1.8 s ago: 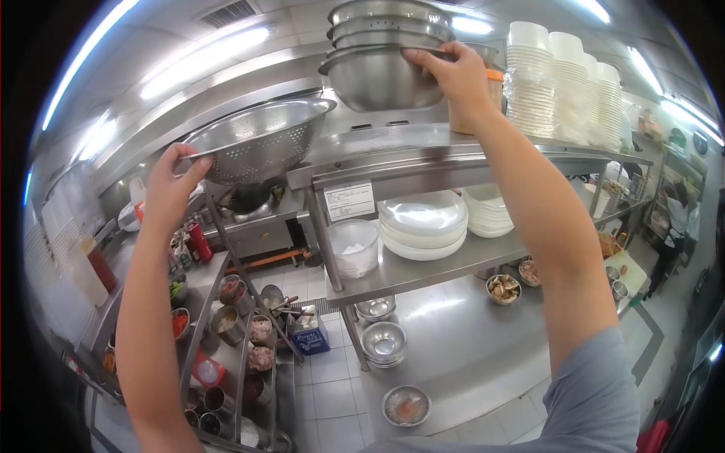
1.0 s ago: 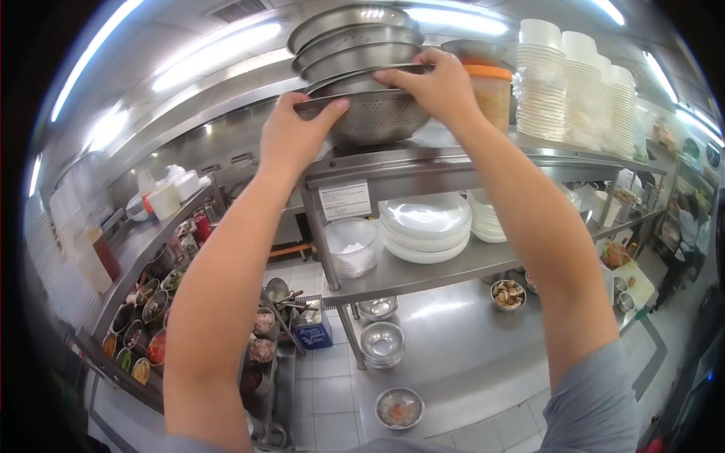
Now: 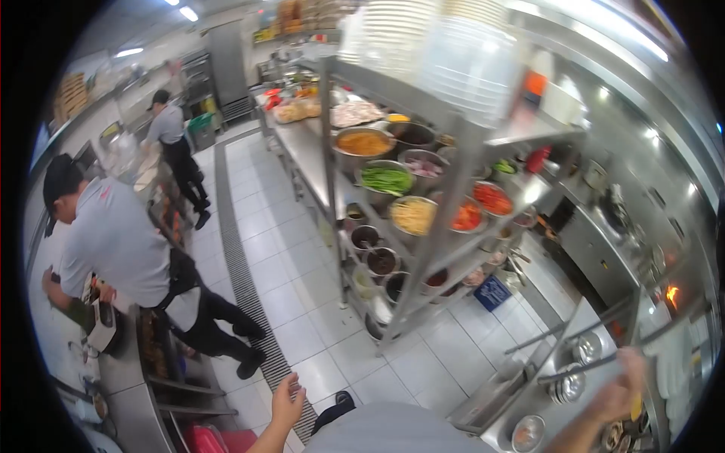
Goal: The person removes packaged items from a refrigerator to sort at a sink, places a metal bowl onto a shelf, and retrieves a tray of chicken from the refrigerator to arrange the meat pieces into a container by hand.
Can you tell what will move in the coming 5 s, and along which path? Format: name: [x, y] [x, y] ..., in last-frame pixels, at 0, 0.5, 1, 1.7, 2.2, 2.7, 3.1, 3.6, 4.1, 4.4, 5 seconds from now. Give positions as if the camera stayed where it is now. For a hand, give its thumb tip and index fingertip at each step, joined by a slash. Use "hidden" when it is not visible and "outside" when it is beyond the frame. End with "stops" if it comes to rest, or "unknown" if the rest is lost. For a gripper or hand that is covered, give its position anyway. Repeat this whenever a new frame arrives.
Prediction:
small bag of chicken: hidden hidden hidden hidden hidden [289, 105] [289, 105] [289, 105] [289, 105] [287, 109] [271, 83]
left hand: [304, 389]/[295, 374] [276, 308]/[274, 291] [214, 277]/[207, 272] [212, 225]/[210, 225] [212, 225]/[210, 231] [237, 120]/[237, 117] [278, 115]/[283, 107] [273, 100]/[278, 97] [267, 92]/[268, 89] [267, 98]/[269, 93] [265, 86]/[267, 82]
right hand: [617, 387]/[626, 359] [301, 301]/[303, 292] [247, 248]/[248, 245] [293, 200]/[298, 200] [252, 135]/[254, 135] [271, 111]/[274, 109] [276, 107]/[282, 106] [282, 113]/[288, 111] [281, 106]/[284, 104] [285, 110]/[290, 107] [271, 84]/[276, 83]

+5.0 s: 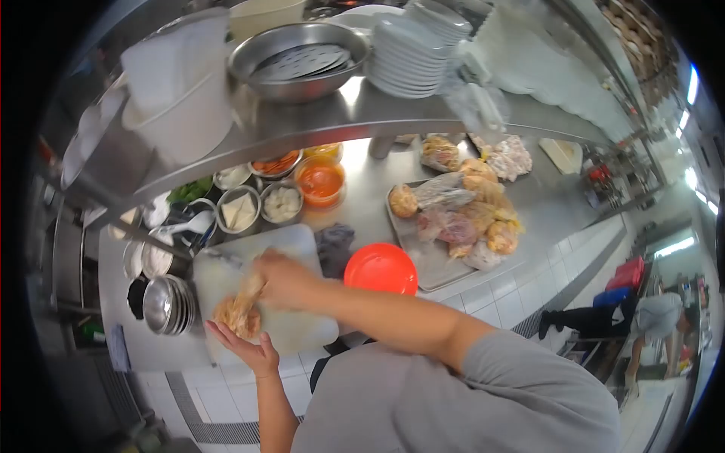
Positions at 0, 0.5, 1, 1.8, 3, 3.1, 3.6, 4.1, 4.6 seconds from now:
bag of dark red meat: [446, 228] [438, 229] [438, 256] [438, 256] [438, 256] [438, 256] hidden hidden hidden
small bag of chicken: [234, 317] [262, 285] [282, 285] [282, 285] hidden hidden hidden hidden hidden
small bag of chicken: [249, 292] [277, 286] hidden hidden hidden hidden hidden hidden hidden
small bag of chicken: [402, 200] [402, 200] [402, 200] [406, 202] [216, 297] [212, 297] hidden hidden hidden
small bag of chicken: hidden hidden [464, 238] [488, 259] [236, 303] [234, 300] hidden hidden hidden
left hand: [254, 327]/[221, 315] [273, 281]/[254, 260] [446, 210]/[451, 182] [408, 213]/[416, 192] [233, 320]/[217, 297] [229, 326]/[217, 300] outside/[206, 452] outside [119, 435]/[117, 433]
right hand: [270, 292]/[262, 265] [446, 239]/[451, 218] [459, 250]/[460, 232] [497, 249]/[487, 242] [248, 329]/[220, 305] [246, 330]/[216, 302] [147, 381]/[136, 377] [119, 413]/[114, 411] [97, 362]/[96, 360]

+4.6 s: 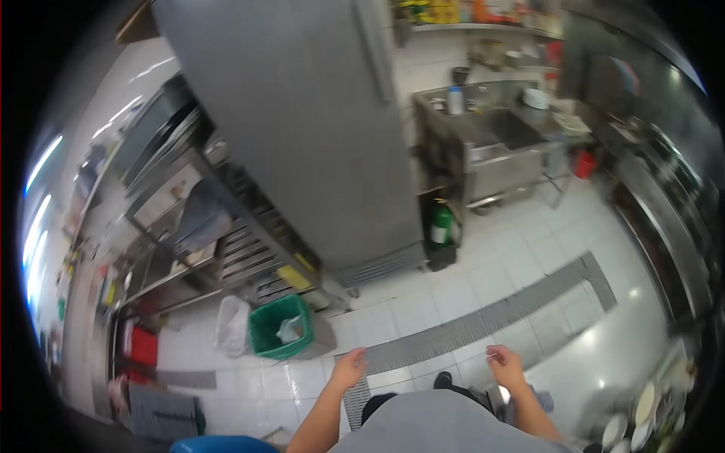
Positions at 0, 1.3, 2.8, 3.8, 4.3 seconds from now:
steel refrigerator door: [306, 130] [279, 200] [252, 254] stops
white plastic basket for chicken: hidden hidden [343, 240] [366, 280] [391, 357]
white container of dark food: hidden [387, 132] [322, 193] [361, 223] [324, 220]
left hand: [363, 359]/[360, 346] [351, 142]/[334, 134] [365, 257]/[364, 261] [374, 299]/[381, 303] [427, 361]/[427, 363]
right hand: [489, 357]/[488, 349] [480, 195]/[477, 193] [391, 229]/[387, 230] [423, 235]/[422, 238] [351, 234]/[354, 238]

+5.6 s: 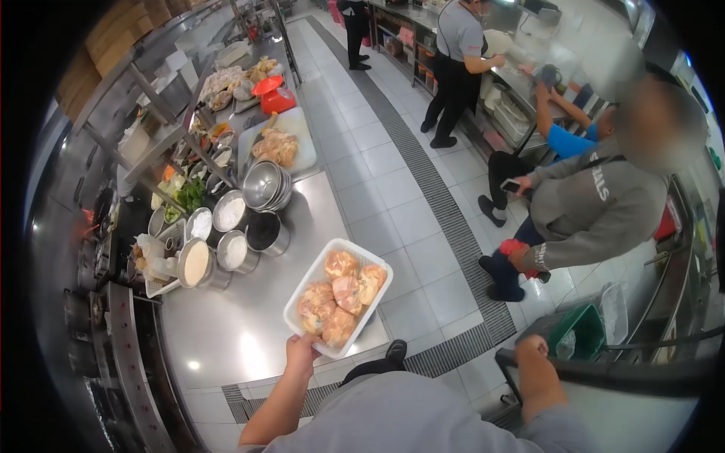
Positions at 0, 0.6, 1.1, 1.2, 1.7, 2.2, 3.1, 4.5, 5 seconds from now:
steel refrigerator door: [617, 391] hidden hidden hidden hidden hidden [280, 79] stops
white plastic basket for chicken: [339, 298] [351, 281] [391, 218] [383, 218] [364, 150] [336, 131] [290, 124] [298, 138] [298, 138]
left hand: [313, 334]/[314, 326] [328, 315]/[328, 308] [379, 253]/[376, 252] [373, 254]/[369, 253] [350, 171]/[350, 172] [339, 143]/[337, 146] [295, 127]/[275, 130] [245, 131]/[239, 140] [260, 146]/[255, 150]
right hand: [523, 359]/[532, 355] [496, 377]/[495, 378] [513, 279]/[515, 282] [501, 251]/[503, 248] [399, 131]/[395, 133] [354, 107]/[350, 109] [298, 119]/[278, 128] [240, 116]/[233, 115] [264, 141]/[261, 143]

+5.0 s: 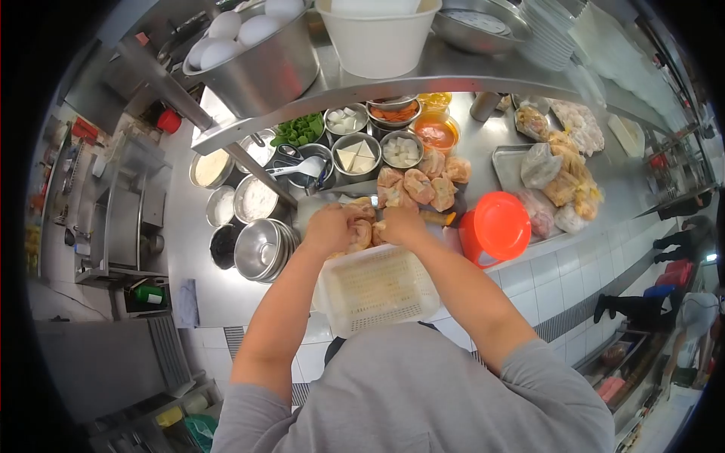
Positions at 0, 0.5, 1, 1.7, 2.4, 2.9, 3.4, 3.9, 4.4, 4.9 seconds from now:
small bag of chicken: [359, 230] [364, 225] [356, 222] [355, 311] [352, 315] [353, 310] stops
small bag of chicken: [382, 232] [404, 235] [400, 267] [350, 278] [338, 290] stops
small bag of chicken: hidden hidden hidden [350, 242] [343, 242] [314, 278] [326, 291] [323, 283] [337, 277] [337, 277]
left hand: [352, 229]/[351, 219] [360, 220]/[353, 222] [350, 213]/[342, 201] [348, 316]/[353, 310] [356, 322]/[343, 300] [348, 316]/[342, 310] [357, 319]/[348, 314] [356, 313]/[345, 295] [332, 239]/[325, 229] [323, 241]/[323, 232]
right hand: [382, 227]/[387, 220] [401, 241]/[404, 207] [398, 278]/[397, 253] [360, 296]/[344, 275] [348, 241]/[348, 228] [336, 276]/[322, 270] [336, 285]/[328, 278] [347, 285]/[338, 265] [391, 204]/[401, 180] [430, 184]/[435, 174]

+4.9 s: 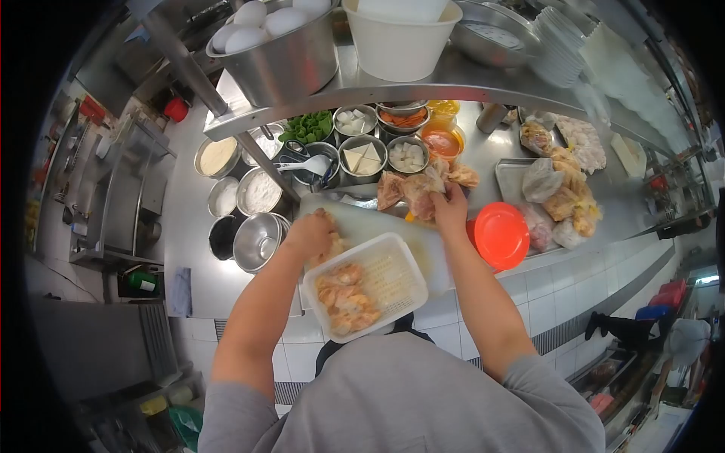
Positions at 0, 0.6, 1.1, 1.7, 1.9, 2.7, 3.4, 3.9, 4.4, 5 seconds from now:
small bag of chicken: [325, 240] [396, 287] [400, 287] [397, 294] [397, 294] hidden hidden hidden hidden hidden
small bag of chicken: [424, 193] [409, 211] [402, 207] [382, 261] stops
small bag of chicken: [445, 198] [445, 198] [445, 198] [445, 198] [445, 196] [366, 285] [357, 291] [365, 286] [365, 286] hidden
small bag of chicken: [391, 189] [391, 189] [391, 189] [391, 189] [391, 189] [391, 189] [391, 189] [383, 192] [380, 212] [353, 269]
left hand: [324, 239]/[324, 231] [388, 289]/[389, 280] [398, 319]/[401, 278] [393, 309]/[384, 274] [372, 281]/[367, 252] [359, 303]/[356, 272] [346, 298]/[347, 278] [353, 300]/[352, 273] [357, 295]/[348, 269] [354, 295]/[343, 269]
right hand: [433, 191]/[439, 181] [414, 214]/[421, 200] [409, 224]/[416, 204] [403, 247]/[395, 233] [423, 210]/[433, 180] [368, 295]/[362, 266] [368, 290]/[369, 279] [373, 190]/[382, 180] [383, 211]/[387, 202] [350, 269]/[354, 260]

